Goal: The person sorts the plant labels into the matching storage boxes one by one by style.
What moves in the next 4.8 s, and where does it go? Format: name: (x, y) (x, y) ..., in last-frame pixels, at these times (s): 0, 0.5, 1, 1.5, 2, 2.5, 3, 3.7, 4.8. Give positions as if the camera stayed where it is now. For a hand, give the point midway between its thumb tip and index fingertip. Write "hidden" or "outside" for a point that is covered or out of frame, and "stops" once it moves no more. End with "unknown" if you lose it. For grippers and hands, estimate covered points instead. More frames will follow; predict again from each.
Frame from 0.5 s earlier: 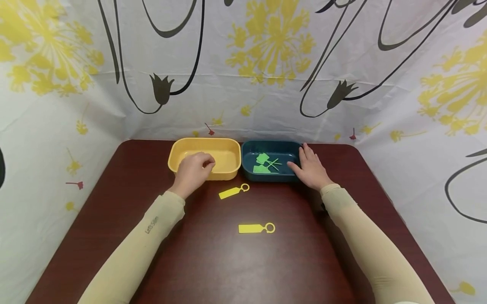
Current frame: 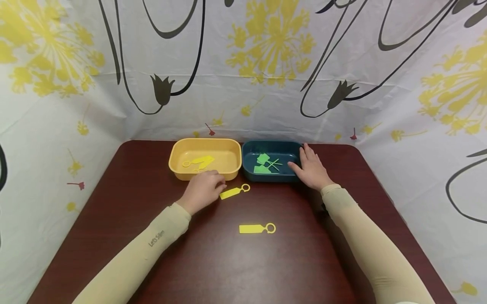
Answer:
yellow plant label with ring: (234, 192) (235, 192) (236, 193) (236, 194) (236, 195) (237, 190) (228, 165) (208, 153) (204, 148)
left hand: (230, 186) (236, 194) (236, 197) (235, 197) (235, 199) (235, 196) (226, 173) (212, 153) (202, 151)

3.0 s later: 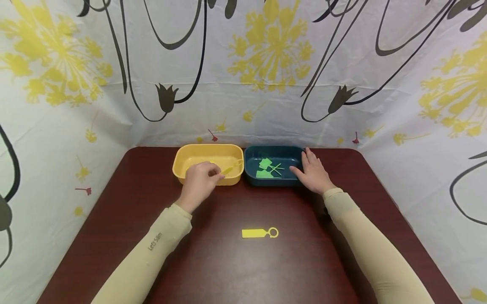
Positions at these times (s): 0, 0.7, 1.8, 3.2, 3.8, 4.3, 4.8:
yellow plant label with ring: (229, 169) (210, 157) (207, 153) (205, 161) stops
left hand: (227, 177) (214, 158) (205, 156) (203, 161) (206, 158) (215, 155) (225, 163)

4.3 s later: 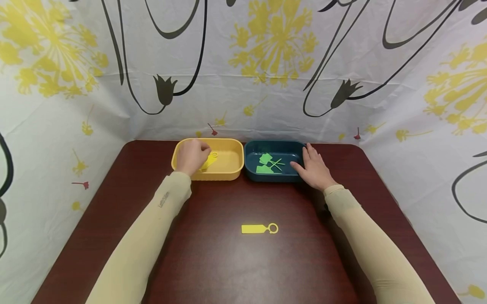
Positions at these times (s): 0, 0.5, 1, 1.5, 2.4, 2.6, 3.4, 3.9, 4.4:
yellow plant label with ring: (259, 228) (259, 228) (259, 228) (259, 228) (260, 228) (259, 225) (259, 225) (261, 220) (258, 199)
left hand: (215, 151) (225, 159) (240, 175) (254, 201) (262, 226) (260, 226) (260, 225) (262, 220) (259, 200)

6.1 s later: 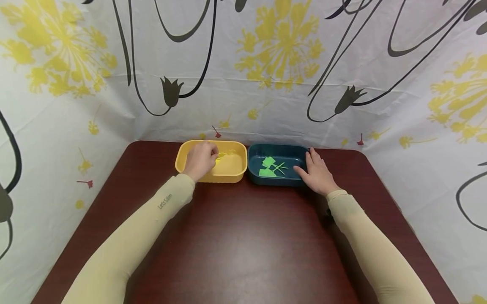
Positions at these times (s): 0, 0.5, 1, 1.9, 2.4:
yellow plant label with ring: (219, 155) (214, 156) (213, 156) stops
left hand: (222, 156) (215, 155) (208, 157) (207, 160) (212, 156)

